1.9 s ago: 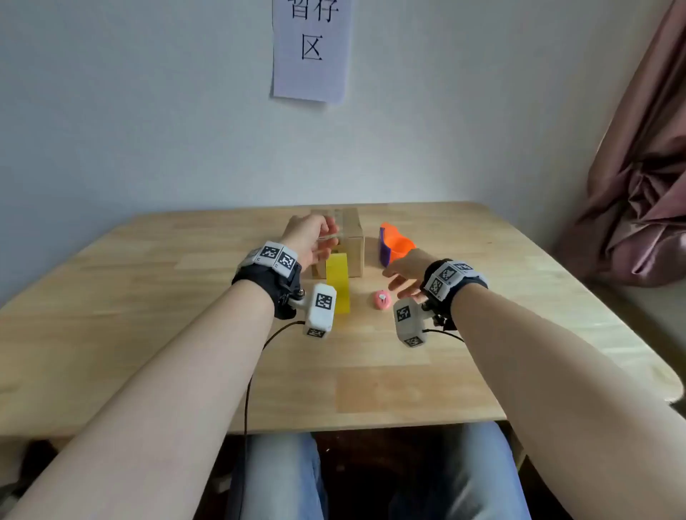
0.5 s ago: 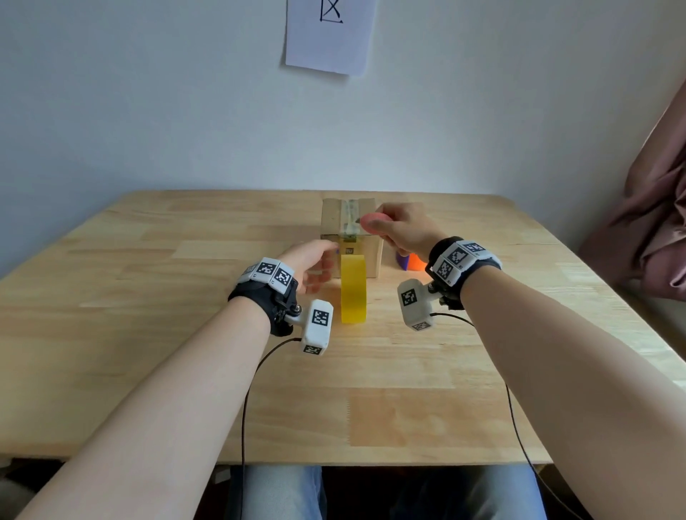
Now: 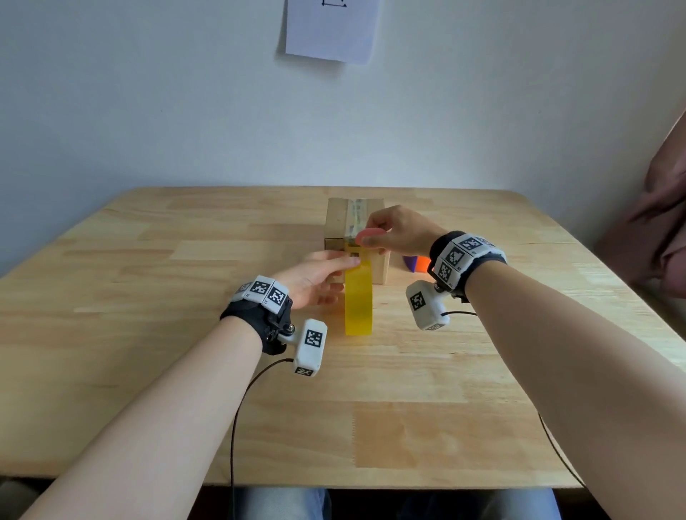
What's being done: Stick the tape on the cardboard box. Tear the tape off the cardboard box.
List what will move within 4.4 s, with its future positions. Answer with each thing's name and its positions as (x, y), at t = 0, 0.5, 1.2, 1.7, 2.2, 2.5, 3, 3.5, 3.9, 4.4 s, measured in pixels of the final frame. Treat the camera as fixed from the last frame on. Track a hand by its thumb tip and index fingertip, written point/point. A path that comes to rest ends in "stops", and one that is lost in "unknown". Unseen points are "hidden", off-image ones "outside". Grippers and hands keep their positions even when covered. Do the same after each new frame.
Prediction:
yellow tape roll: (358, 297) (359, 297) (359, 294) (359, 294) (363, 298) (364, 298) (364, 301) (445, 286) (471, 311) (456, 293)
small pink cutter: (369, 236) (360, 249) (351, 248) (363, 249) (385, 250) (396, 282) (401, 303) stops
left hand: (361, 262)/(357, 264) (364, 268)/(351, 258) (363, 263)/(349, 252) (370, 263)/(355, 254) (367, 270)/(354, 253) (364, 267)/(349, 255) (368, 257)/(351, 257) (356, 248)/(351, 257) (366, 252)/(358, 259) (359, 260)/(355, 264)
right hand: (363, 239)/(373, 242) (355, 252)/(362, 256) (353, 252)/(353, 254) (367, 253)/(370, 258) (383, 257)/(388, 262) (394, 284)/(405, 286) (363, 252)/(376, 303) (410, 258)/(436, 262) (434, 290)/(458, 296) (360, 234)/(360, 229)

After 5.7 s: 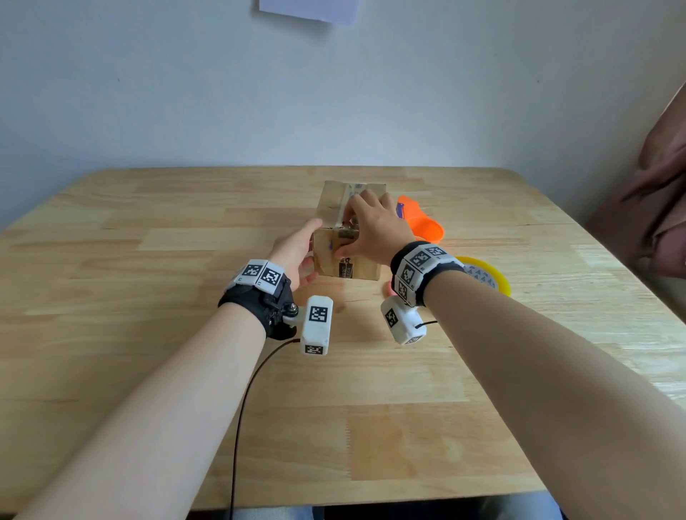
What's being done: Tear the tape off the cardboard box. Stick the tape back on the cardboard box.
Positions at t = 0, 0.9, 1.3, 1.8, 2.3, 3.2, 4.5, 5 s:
yellow tape roll: (481, 279) (481, 279) (493, 313) (514, 313) (420, 376) (368, 338) (377, 343) (375, 344)
left hand: (325, 218)/(323, 235) (318, 212)/(318, 240) (333, 261)/(351, 253) (368, 244)/(383, 248) (374, 254)/(373, 262) (359, 267)/(362, 269) (369, 258)/(360, 265) (367, 257)/(358, 266)
right hand: (334, 257)/(350, 223) (364, 230)/(353, 207) (433, 256)/(428, 258) (438, 254)/(452, 242) (368, 234)/(365, 231) (348, 241)/(347, 240) (357, 247)/(354, 246) (359, 242)/(359, 243)

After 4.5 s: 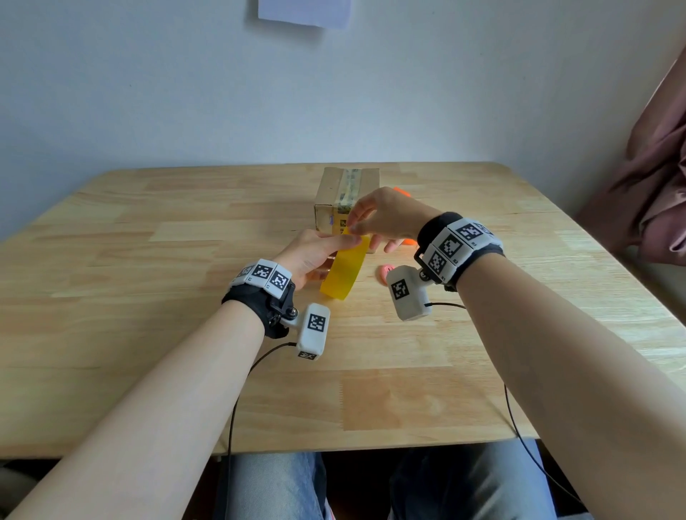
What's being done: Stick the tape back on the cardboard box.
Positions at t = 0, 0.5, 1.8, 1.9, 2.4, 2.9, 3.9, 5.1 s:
yellow tape roll: (345, 265) (343, 266) (345, 259) (346, 259) (346, 256) (344, 255) (351, 257) (359, 267)
left hand: (361, 239)/(354, 247) (359, 238)/(351, 248) (352, 241)/(353, 246) (350, 236)/(351, 243) (348, 233)/(349, 238) (345, 229)/(347, 236) (360, 229)/(357, 242) (346, 215)/(333, 210)
right hand: (350, 229)/(347, 229) (351, 225)/(352, 226) (358, 218)/(358, 221) (360, 217)/(360, 221) (358, 223)/(364, 209) (361, 215)/(363, 217) (370, 219)/(376, 227) (360, 208)/(361, 204)

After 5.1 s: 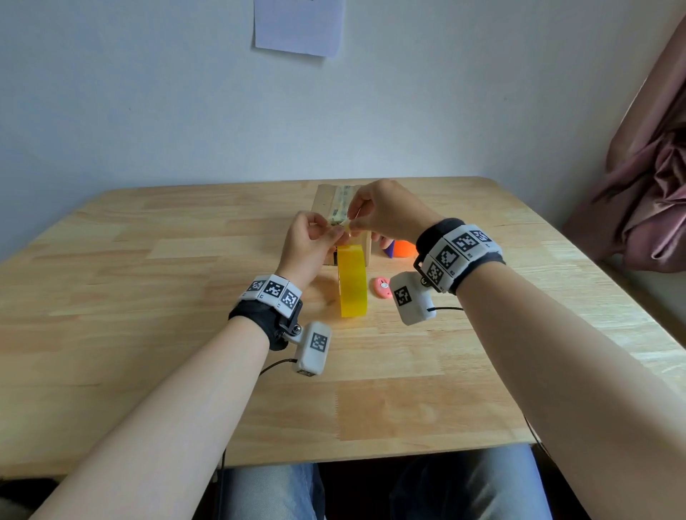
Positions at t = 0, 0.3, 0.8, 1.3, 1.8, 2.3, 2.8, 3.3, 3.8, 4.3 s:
left hand: (338, 230)/(325, 226) (347, 227)/(345, 223) (354, 226)/(350, 228) (350, 222)/(350, 230) (341, 218)/(330, 224) (349, 228)/(348, 228) (347, 231)/(349, 231) (346, 260)/(350, 253) (345, 266)/(349, 264) (347, 283)/(351, 258)
right hand: (352, 224)/(353, 220) (357, 219)/(355, 218) (352, 221)/(351, 207) (349, 234)/(346, 230) (348, 234)/(352, 234) (348, 229)/(350, 235) (346, 234)/(354, 239) (350, 232)/(355, 239) (344, 246)/(365, 256) (353, 246)/(359, 244)

